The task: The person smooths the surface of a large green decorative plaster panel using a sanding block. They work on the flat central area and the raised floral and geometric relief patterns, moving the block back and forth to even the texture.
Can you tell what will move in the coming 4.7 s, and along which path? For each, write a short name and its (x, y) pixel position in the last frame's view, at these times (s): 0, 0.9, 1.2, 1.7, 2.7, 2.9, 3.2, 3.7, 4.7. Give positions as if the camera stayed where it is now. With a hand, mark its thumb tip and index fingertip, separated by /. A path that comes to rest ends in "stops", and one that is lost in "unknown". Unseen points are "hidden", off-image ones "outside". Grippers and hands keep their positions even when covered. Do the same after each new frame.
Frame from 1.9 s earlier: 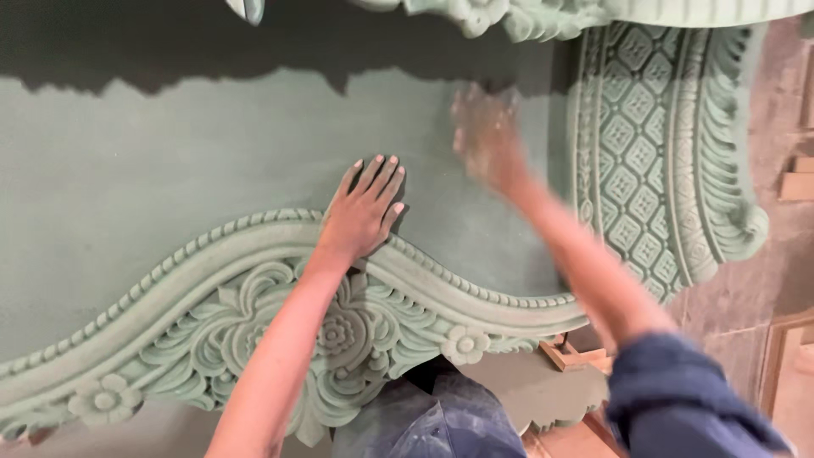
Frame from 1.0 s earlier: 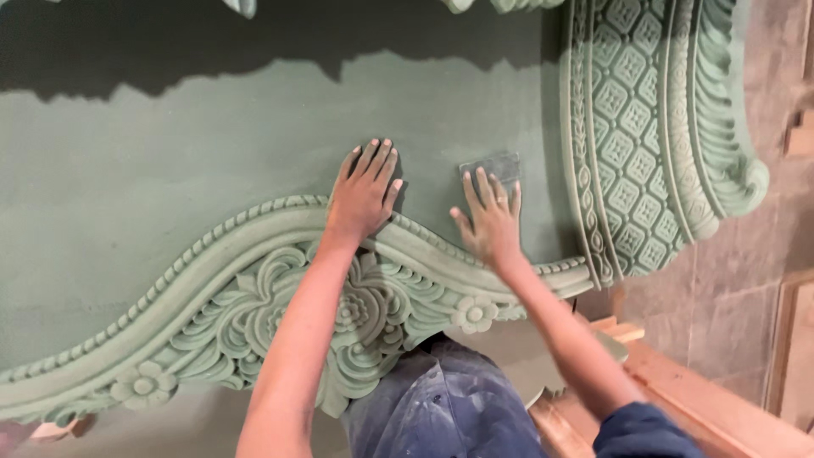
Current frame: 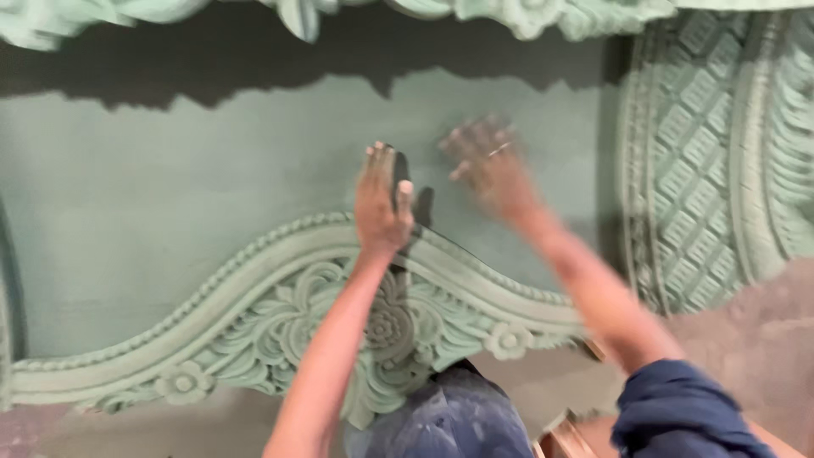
small dark gray sanding pad: (481, 136) (361, 136) hidden hidden hidden (53, 261) outside outside (30, 354)
left hand: (407, 183)/(387, 152) (413, 222)/(389, 171) (277, 259)/(232, 224) (189, 305)/(153, 278) (202, 304)/(164, 280) (195, 312)/(167, 284) (191, 316)/(170, 288) (187, 327)/(171, 299) (218, 324)/(203, 294)
right hand: (462, 164)/(456, 135) (385, 167)/(356, 148) (363, 131)/(356, 82) (326, 110)/(354, 109) (92, 161)/(77, 141) (91, 291)/(47, 278) (26, 189)/outside (29, 277)/outside (74, 362)/(23, 380)

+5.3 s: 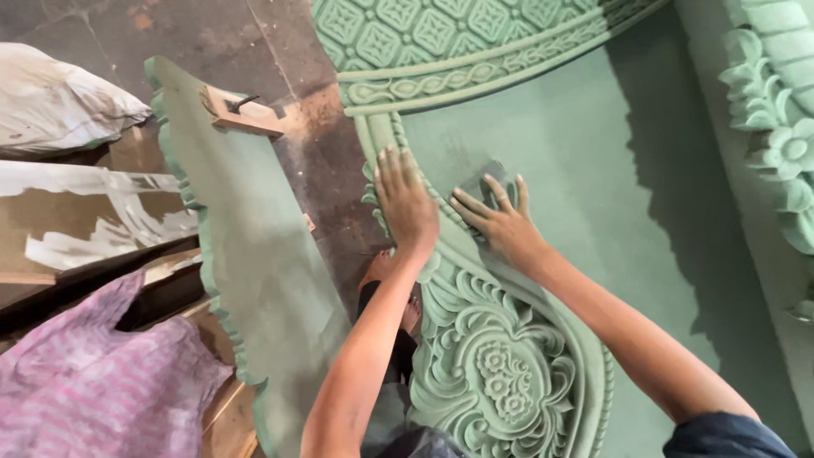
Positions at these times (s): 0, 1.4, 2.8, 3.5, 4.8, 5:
small dark gray sanding pad: (490, 184) (535, 110) hidden hidden (665, 286) (725, 429)
left hand: (420, 180)/(410, 147) (535, 161)/(519, 117) (533, 166)/(521, 113) (636, 189)/(653, 148) (650, 184)/(659, 159) (645, 204)/(662, 171)
right hand: (472, 217)/(440, 183) (521, 153)/(509, 119) (719, 105)/(738, 92) (672, 157)/(695, 144) (631, 299)/(655, 276) (702, 398)/(732, 401)

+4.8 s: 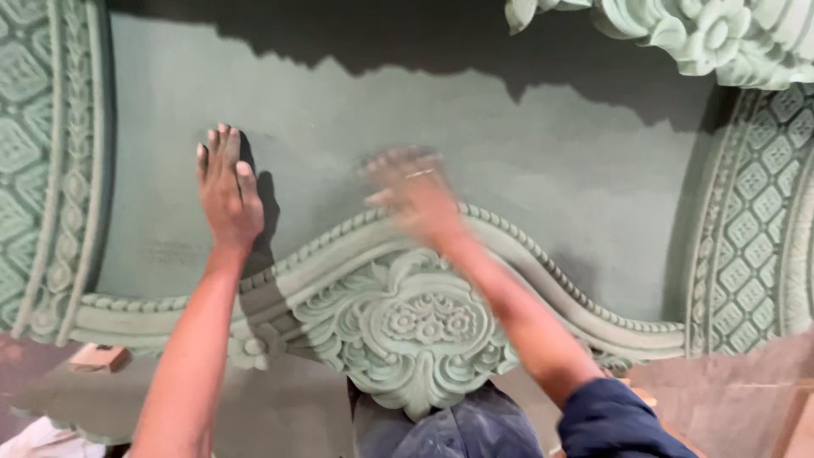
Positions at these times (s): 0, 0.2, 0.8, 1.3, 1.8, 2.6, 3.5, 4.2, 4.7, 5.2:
small dark gray sanding pad: (401, 165) (597, 189) (671, 343) (691, 319) (769, 294) (800, 201) hidden (701, 380) (602, 351) (465, 366)
left hand: (243, 159)/(235, 127) (273, 164)/(252, 127) (577, 216)/(600, 170) (634, 206)/(662, 161) (642, 199)/(668, 154) (653, 195)/(680, 147) (651, 199)/(674, 151) (638, 209)/(654, 165) (485, 367)/(490, 331) (413, 408)/(400, 372)
right hand: (391, 207)/(383, 171) (553, 188)/(577, 160) (646, 331)/(673, 315) (664, 307)/(699, 301) (738, 291)/(763, 280) (761, 200)/(779, 189) (763, 207)/(775, 192) (668, 375)/(673, 362) (566, 363)/(575, 342) (421, 381)/(440, 347)

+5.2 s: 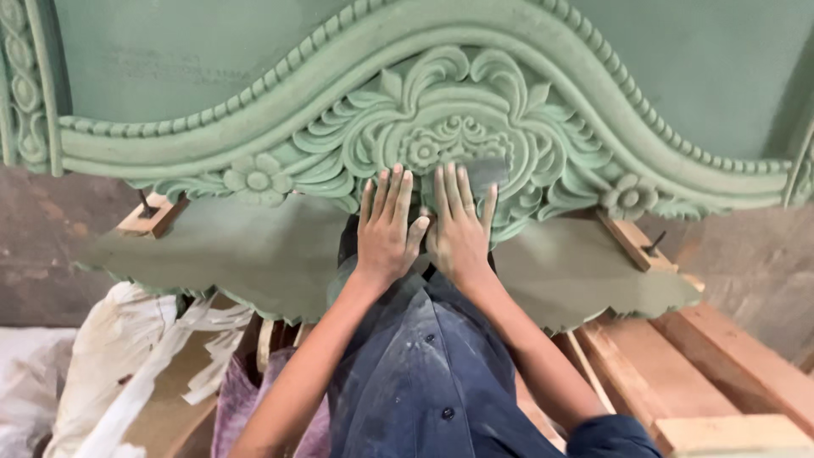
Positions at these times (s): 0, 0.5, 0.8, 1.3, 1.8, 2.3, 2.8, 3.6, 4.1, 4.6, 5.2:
small dark gray sanding pad: (478, 176) (536, 167) (488, 156) (489, 187) (479, 228) (345, 183) (341, 171) (495, 269) (514, 239) (522, 232) (498, 262)
left hand: (423, 223)/(404, 183) (405, 236)/(382, 195) (404, 239)/(382, 197) (409, 243)/(379, 200) (422, 232)/(420, 194) (297, 245)/(296, 224) (270, 244)/(262, 221) (456, 252)/(461, 243) (429, 249)/(430, 237) (421, 240)/(420, 227) (478, 259)/(483, 248)
right hand: (432, 198)/(447, 156) (459, 182)/(495, 149) (430, 180)/(453, 144) (447, 188)/(469, 158) (440, 247)/(447, 218) (336, 202)/(327, 186) (318, 205)/(293, 176) (478, 274)/(486, 255) (491, 256)/(505, 240) (503, 247)/(517, 227) (493, 267)/(501, 260)

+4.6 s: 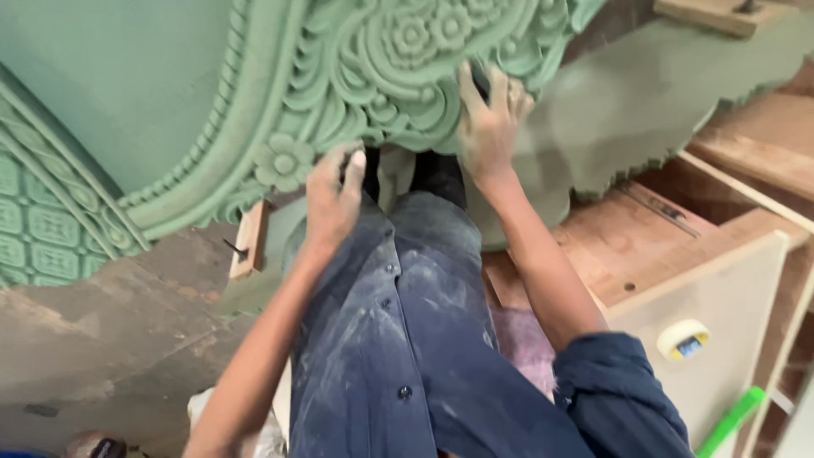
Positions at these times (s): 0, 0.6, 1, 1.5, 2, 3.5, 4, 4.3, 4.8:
small dark gray sanding pad: (482, 80) (467, 129) (493, 126) (478, 78) (489, 144) (558, 101) (557, 80) (547, 81) (544, 97)
left hand: (363, 154)/(360, 142) (440, 138)/(443, 124) (449, 136)/(441, 112) (425, 134)/(419, 119) (428, 144)/(421, 130) (426, 143)/(426, 138) (427, 144)/(425, 139) (426, 143)/(425, 137) (420, 143)/(417, 144)
right hand: (474, 111)/(471, 78) (466, 138)/(470, 125) (487, 127)/(498, 109) (471, 106)/(469, 81) (487, 110)/(493, 100) (521, 108)/(511, 87) (509, 94)/(510, 92) (514, 104)/(509, 91) (508, 100)/(500, 81)

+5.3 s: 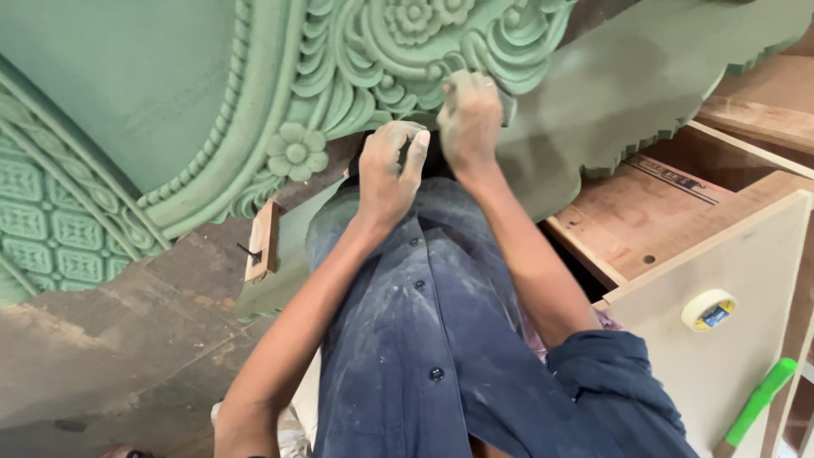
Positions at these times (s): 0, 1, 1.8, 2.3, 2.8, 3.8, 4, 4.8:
small dark gray sanding pad: (499, 102) (475, 84) (426, 72) (427, 83) (421, 65) (370, 96) (322, 156) (278, 149)
left hand: (424, 131)/(421, 131) (398, 139)/(396, 140) (380, 147)/(380, 150) (353, 154)/(356, 154) (341, 139)/(344, 139) (266, 185)/(271, 185) (244, 198)/(252, 196) (239, 216)/(226, 207)
right hand: (451, 75)/(449, 72) (475, 89)/(478, 75) (423, 75)/(420, 62) (418, 93)/(427, 75) (413, 78)/(427, 73) (367, 132)/(336, 105) (346, 168)/(314, 155) (296, 213)/(251, 176)

